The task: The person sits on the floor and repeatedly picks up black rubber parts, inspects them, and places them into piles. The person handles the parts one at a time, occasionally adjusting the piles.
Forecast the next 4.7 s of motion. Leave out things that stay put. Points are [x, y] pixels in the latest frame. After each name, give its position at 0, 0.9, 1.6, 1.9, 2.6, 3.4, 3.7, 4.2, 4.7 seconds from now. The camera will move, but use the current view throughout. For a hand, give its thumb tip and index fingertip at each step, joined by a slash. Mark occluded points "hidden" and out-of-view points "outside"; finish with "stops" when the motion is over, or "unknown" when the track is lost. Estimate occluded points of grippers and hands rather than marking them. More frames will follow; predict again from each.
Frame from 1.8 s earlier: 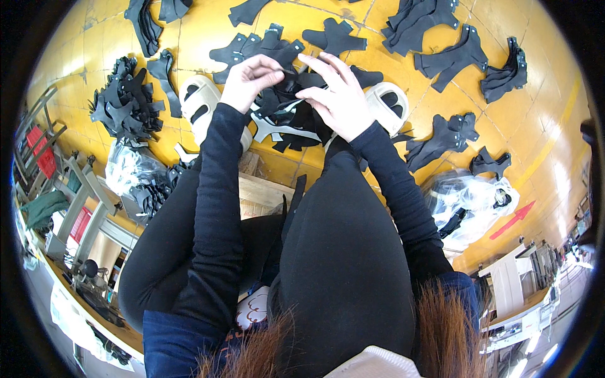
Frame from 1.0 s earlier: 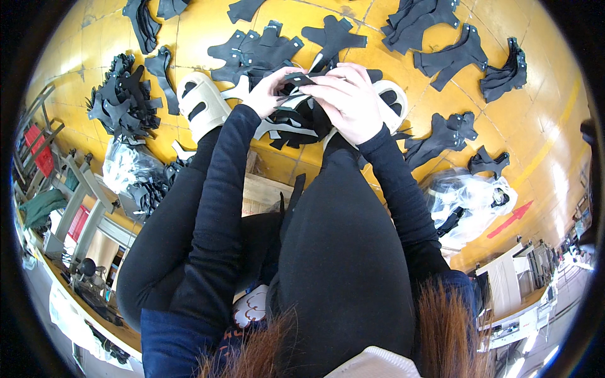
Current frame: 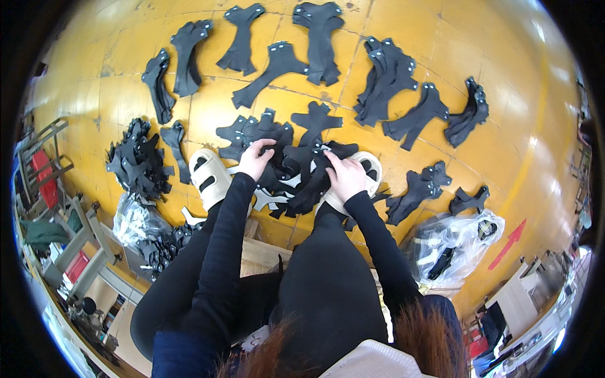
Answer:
right hand: [327, 171]/[325, 152] [320, 160]/[320, 145] [320, 156]/[320, 141] [321, 156]/[321, 142] [324, 156]/[325, 140] [324, 155]/[324, 139] [324, 155]/[324, 139] [325, 157]/[325, 140] [332, 159]/[332, 142]

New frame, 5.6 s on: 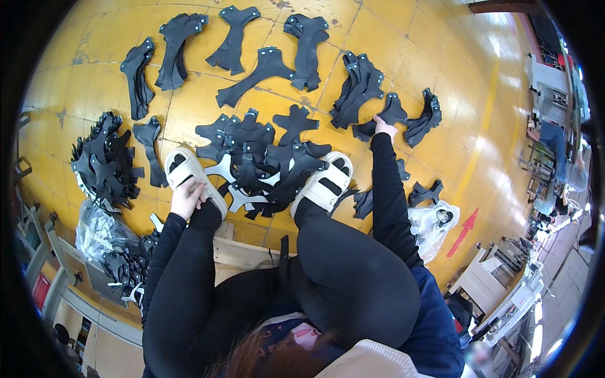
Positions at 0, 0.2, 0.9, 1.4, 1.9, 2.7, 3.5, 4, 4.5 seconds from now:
black Y-shaped rubber part: hidden hidden [249, 168] [243, 175] [200, 168] [239, 204] [245, 177] [321, 134] [346, 138]
left hand: [201, 187]/[205, 185] [202, 181]/[206, 181] [221, 174]/[222, 163] [227, 174]/[227, 171] [208, 181]/[196, 151] [241, 201]/[248, 197] [226, 179]/[228, 173] [221, 174]/[226, 168] [220, 174]/[224, 168]
right hand: [374, 115]/[389, 130] [376, 116]/[386, 127] [300, 119]/[294, 114] [277, 148]/[277, 144] [255, 140]/[248, 132] [261, 190]/[257, 189] [256, 167]/[254, 163] [348, 137]/[346, 134] [371, 143]/[370, 137]

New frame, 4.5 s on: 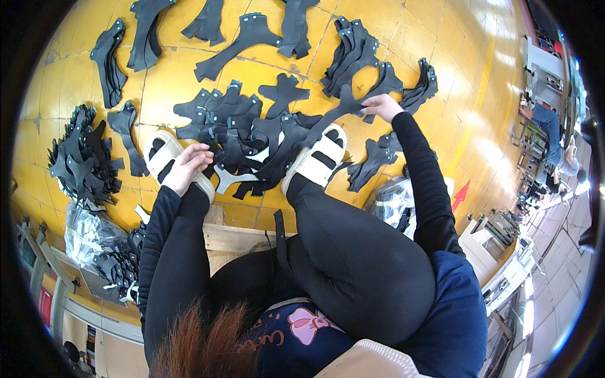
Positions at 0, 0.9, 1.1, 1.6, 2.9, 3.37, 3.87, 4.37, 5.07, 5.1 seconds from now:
black Y-shaped rubber part: [344, 108] [383, 83] [377, 88] [377, 88] [377, 88] [377, 88] [377, 88] hidden hidden hidden
black Y-shaped rubber part: [365, 55] [365, 55] [365, 55] [365, 55] [361, 40] [367, 37] [420, 76] [388, 85] stops
right hand: [362, 112]/[361, 106] [395, 88]/[398, 77] [391, 89]/[394, 77] [371, 63]/[376, 52] [379, 35]/[378, 32] [398, 38]/[396, 32] [439, 89]/[439, 80] [405, 88]/[408, 85] [343, 65]/[355, 53] [343, 65]/[355, 53]

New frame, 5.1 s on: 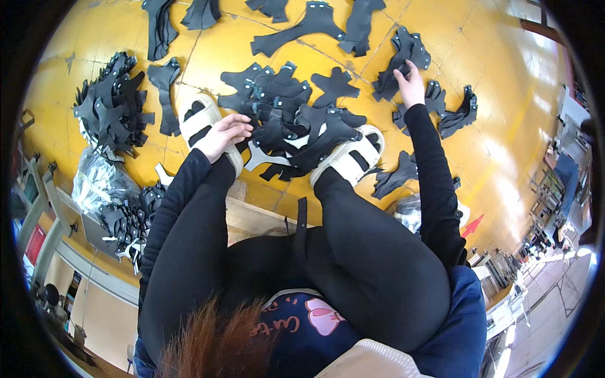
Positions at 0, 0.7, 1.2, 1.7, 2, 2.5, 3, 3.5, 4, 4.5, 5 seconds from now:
black Y-shaped rubber part: hidden [274, 121] [274, 121] [264, 126] [256, 117] [220, 95] [220, 95] [219, 94] [228, 84] [235, 85] [315, 22]
black Y-shaped rubber part: hidden hidden hidden hidden hidden [284, 86] [283, 87] [281, 103] [252, 110] [242, 69] [318, 17]
left hand: [242, 125]/[248, 120] [246, 121]/[251, 116] [246, 120]/[252, 115] [260, 140]/[262, 107] [261, 136]/[267, 136] [220, 108]/[226, 105] [222, 109]/[225, 103] [221, 109]/[224, 101] [224, 96]/[231, 95] [245, 105]/[245, 90] [210, 90]/[217, 82]
right hand: [394, 71]/[407, 62] [303, 97]/[297, 86] [302, 94]/[296, 85] [283, 129]/[275, 129] [262, 112]/[255, 106] [308, 74]/[298, 76] [304, 92]/[296, 86] [294, 102]/[287, 101] [267, 112]/[258, 113] [253, 67]/[246, 42] [327, 19]/[326, 8]

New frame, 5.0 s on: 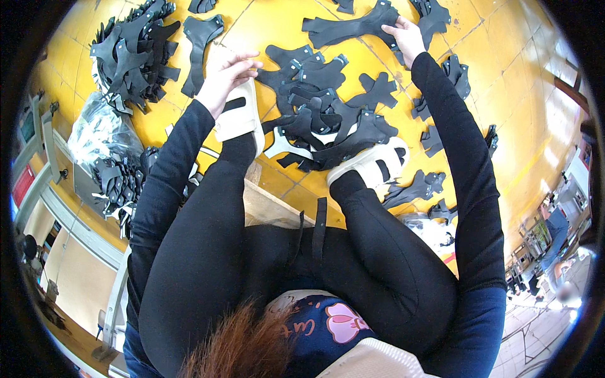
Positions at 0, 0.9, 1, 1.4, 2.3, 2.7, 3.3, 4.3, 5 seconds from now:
black Y-shaped rubber part: hidden [287, 75] [287, 76] [280, 83] [287, 96] [289, 82] [372, 23] [361, 22] [374, 22]
left hand: [250, 64]/[259, 57] [263, 94]/[270, 84] [263, 94]/[271, 86] [267, 98]/[274, 90] [258, 93]/[257, 84] stops
right hand: [383, 25]/[384, 14] [326, 73]/[316, 62] [325, 77]/[314, 66] [299, 92]/[287, 76] [299, 99]/[295, 93] [314, 74]/[308, 67] [389, 29]/[392, 19] [375, 28]/[378, 20] [333, 78]/[328, 70]

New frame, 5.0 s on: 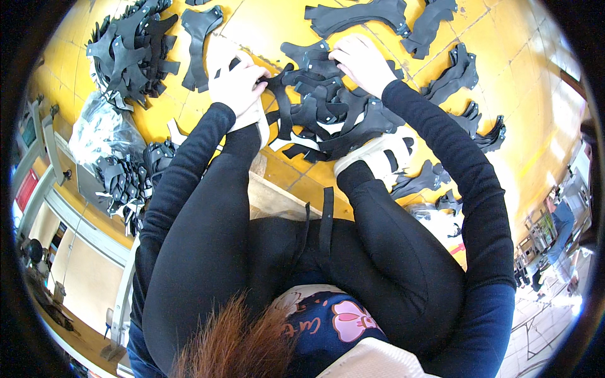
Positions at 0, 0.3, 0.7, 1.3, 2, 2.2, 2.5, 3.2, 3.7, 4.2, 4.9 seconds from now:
black rubber part with white backing: hidden [323, 87] [325, 76] [320, 88] [312, 81] [307, 77] [369, 71] [483, 168] [498, 145] [504, 145] [504, 145]
left hand: [262, 84]/[263, 77] [262, 84]/[264, 77] [263, 84]/[264, 78] [262, 84]/[264, 78] [282, 101]/[284, 80] [303, 117]/[312, 101] [288, 108]/[293, 102] [254, 99]/[238, 110] [245, 93]/[251, 80] [258, 85]/[263, 61] [260, 97]/[253, 92]
right hand: [340, 67]/[335, 58] [345, 81]/[345, 78] [350, 92]/[344, 85] [336, 92]/[338, 89] [325, 84]/[329, 77] [319, 83]/[323, 77] [367, 52]/[371, 47] [482, 168]/[484, 164] [504, 152]/[509, 149] [460, 92]/[463, 80] [379, 105]/[374, 94]

